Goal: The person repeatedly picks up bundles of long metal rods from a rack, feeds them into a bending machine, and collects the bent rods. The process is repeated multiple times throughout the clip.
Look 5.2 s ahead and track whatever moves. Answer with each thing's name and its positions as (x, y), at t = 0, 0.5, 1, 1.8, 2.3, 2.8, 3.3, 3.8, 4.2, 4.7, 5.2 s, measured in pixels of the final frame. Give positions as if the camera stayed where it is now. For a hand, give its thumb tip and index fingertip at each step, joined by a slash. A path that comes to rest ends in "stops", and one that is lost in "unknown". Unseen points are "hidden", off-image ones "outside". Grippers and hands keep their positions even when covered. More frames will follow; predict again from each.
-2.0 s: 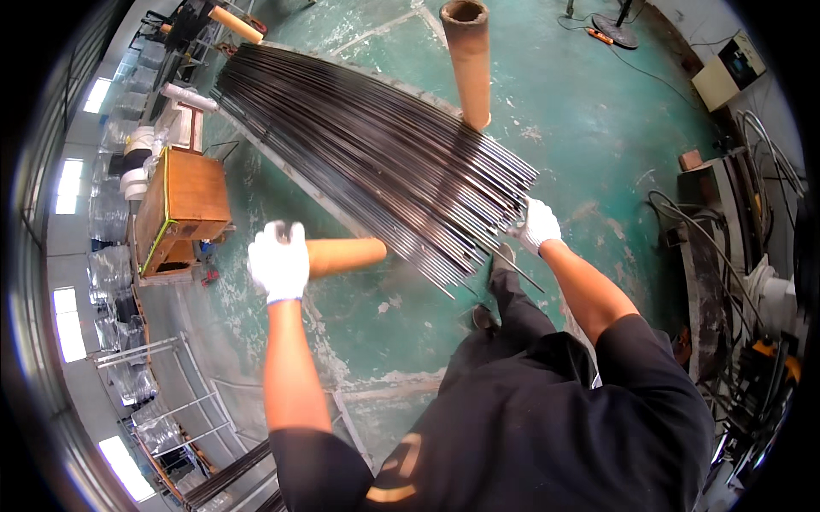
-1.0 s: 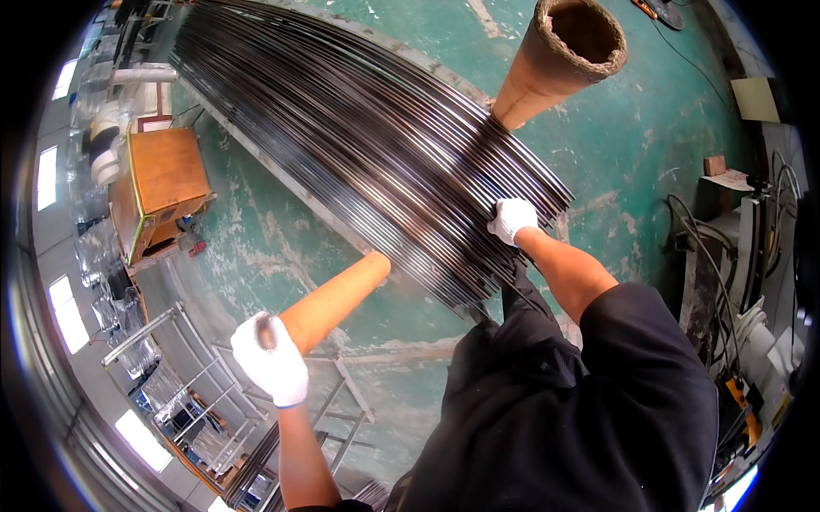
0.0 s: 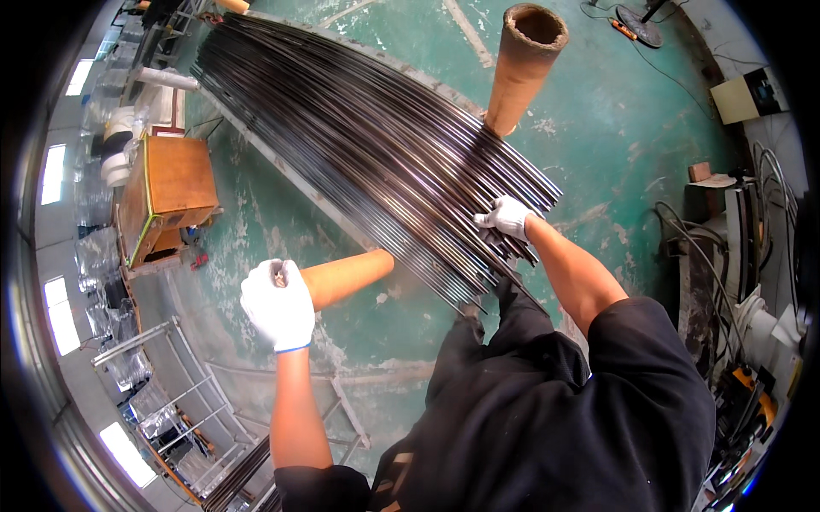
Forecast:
bundle of long dark metal rods: (382, 160) (400, 168) (460, 229) (645, 367) (708, 353) (718, 373) (718, 384) (718, 386) (715, 386) (708, 397) (703, 408)
left hand: (287, 267)/(280, 266) (330, 279)/(326, 274) (485, 267)/(498, 285) (726, 423)/(725, 420) (771, 371)/(770, 374) (784, 321)/(780, 322) (779, 322)/(777, 325) (777, 325)/(774, 327) (771, 346)/(771, 344) (776, 321)/(773, 324) (776, 349)/(771, 348)
right hand: (474, 217)/(483, 224) (512, 314)/(528, 317) (574, 456)/(587, 460) (655, 476)/(655, 478) (704, 454)/(705, 453) (714, 465)/(716, 459) (719, 452)/(720, 448) (722, 449)/(722, 445) (722, 448)/(722, 440) (716, 446)/(717, 441) (705, 460)/(705, 454)

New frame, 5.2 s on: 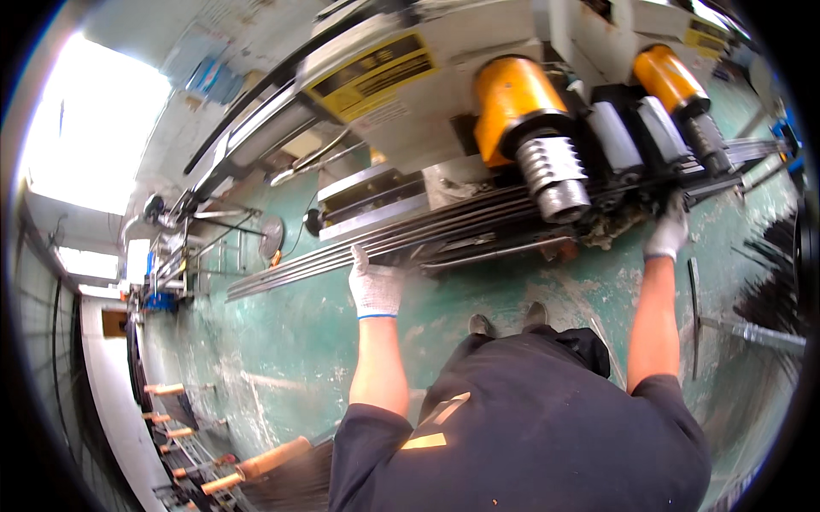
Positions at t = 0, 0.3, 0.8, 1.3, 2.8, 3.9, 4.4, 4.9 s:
bundle of long dark metal rods: (609, 189) (600, 180) (237, 278) (261, 272) (619, 162) (619, 162) (613, 158) (576, 157)
left hand: (353, 246)/(380, 225) (286, 286)/(312, 263) (224, 294)/(233, 286) (238, 290)/(245, 281) (435, 271)/(437, 268) (340, 264)/(350, 254) (226, 180)/(248, 168) outside
right hand: (680, 197)/(673, 189) (643, 266)/(654, 266) (590, 329)/(585, 335) (559, 313)/(560, 318) (622, 300)/(621, 313) (648, 280)/(646, 283) (673, 180)/(667, 172) (659, 137)/(653, 131)

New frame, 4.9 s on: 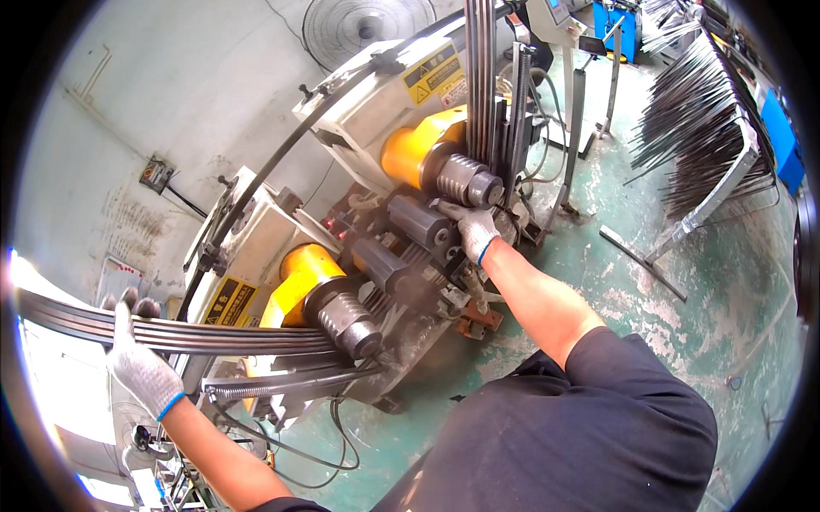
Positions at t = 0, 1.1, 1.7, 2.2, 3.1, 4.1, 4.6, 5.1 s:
bundle of long dark metal rods: (414, 262) (410, 264) (406, 265) (411, 265) (424, 264) (653, 282) (763, 228) (749, 132)
left hand: (118, 303)/(120, 294) (162, 242)/(152, 224) (161, 242)/(149, 221) (178, 273)/(184, 265) (180, 289)/(176, 272) (359, 471)/(360, 454) (617, 368)/(620, 364) (690, 261)/(687, 257)
right hand: (444, 205)/(441, 201) (438, 209)/(436, 203) (434, 205)/(437, 197) (437, 220)/(437, 214) (438, 223)/(437, 216) (650, 233)/(647, 236) (759, 169)/(759, 168) (741, 113)/(740, 110)

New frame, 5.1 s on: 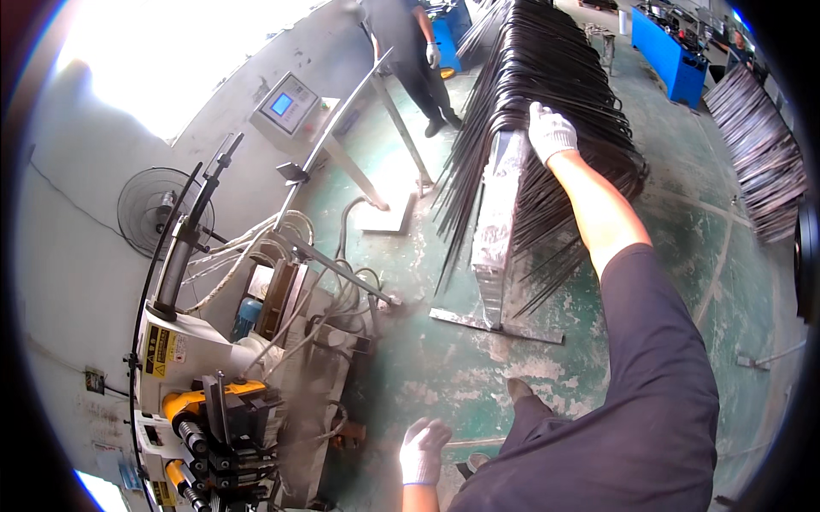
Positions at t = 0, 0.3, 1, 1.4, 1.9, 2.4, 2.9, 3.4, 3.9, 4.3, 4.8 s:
bundle of long dark metal rods: (564, 141) (551, 114) hidden hidden hidden hidden hidden hidden hidden hidden hidden
left hand: (421, 433)/(427, 421) (430, 464)/(426, 458) outside outside unknown
right hand: (539, 117)/(540, 110) (526, 100)/(532, 105) (445, 441)/(444, 438) (415, 506)/(417, 503) outside outside outside outside outside outside unknown

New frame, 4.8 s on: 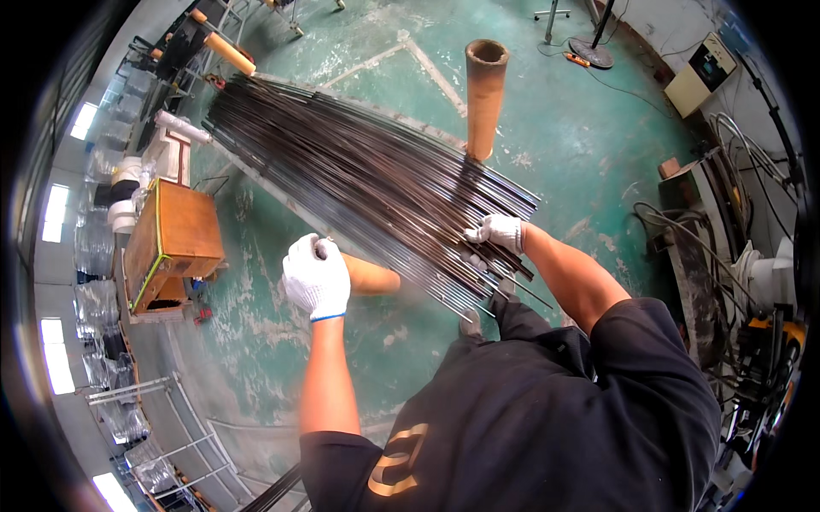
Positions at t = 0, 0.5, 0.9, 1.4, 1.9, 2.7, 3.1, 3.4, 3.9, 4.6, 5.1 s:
bundle of long dark metal rods: (359, 177) (415, 210) (472, 270) (627, 396) (720, 391) (761, 375) (764, 379) (766, 377) (765, 371) (759, 379) (776, 356)
left hand: (321, 245)/(315, 240) (438, 267)/(435, 262) (460, 235)/(463, 245) (584, 283)/(594, 283) (759, 312)/(757, 304) (776, 232)/(770, 237) (769, 235)/(765, 242) (773, 262)/(771, 267) (766, 227)/(767, 233) (773, 258)/(771, 258) (760, 209)/(758, 218)
right hand: (463, 232)/(466, 251) (530, 317)/(547, 313) (608, 434)/(618, 434) (664, 454)/(664, 454) (695, 441)/(699, 430) (750, 423)/(748, 418) (761, 408)/(762, 405) (762, 399)/(762, 397) (761, 402)/(757, 397) (726, 424)/(722, 417) (710, 397)/(705, 393)

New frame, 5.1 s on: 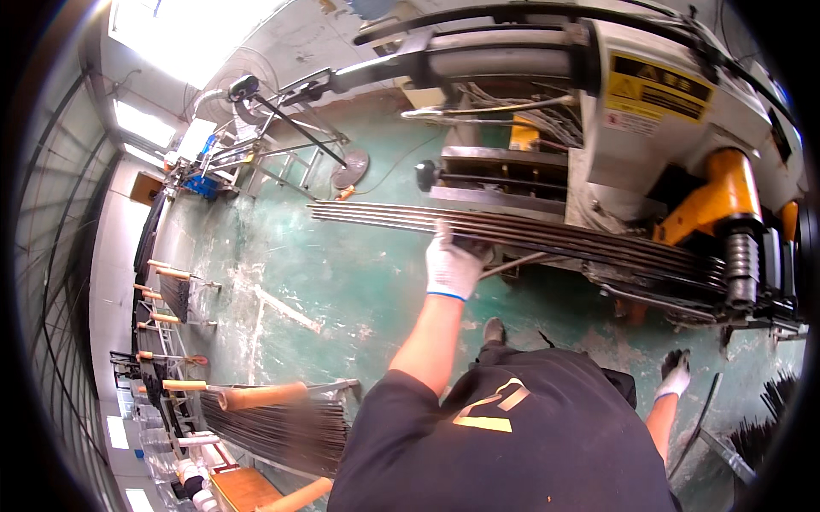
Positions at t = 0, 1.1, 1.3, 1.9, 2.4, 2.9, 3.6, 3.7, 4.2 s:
bundle of long dark metal rods: (711, 273) (689, 267) (688, 271) (747, 279) stops
left hand: (436, 221)/(466, 213) (320, 201)/(330, 194) (314, 208)/(330, 202) (328, 235)/(348, 231) (517, 313)/(514, 302) (533, 283)/(535, 287) (502, 306)/(503, 299) (502, 287)/(511, 283) (463, 162)/(482, 148)
right hand: (687, 350)/(679, 348) (627, 360)/(621, 365) (624, 372)/(618, 376) (627, 359)/(622, 366) (671, 343)/(669, 351) (655, 405)/(649, 413) (679, 387)/(675, 390) (682, 388)/(679, 390) (724, 350)/(720, 349)

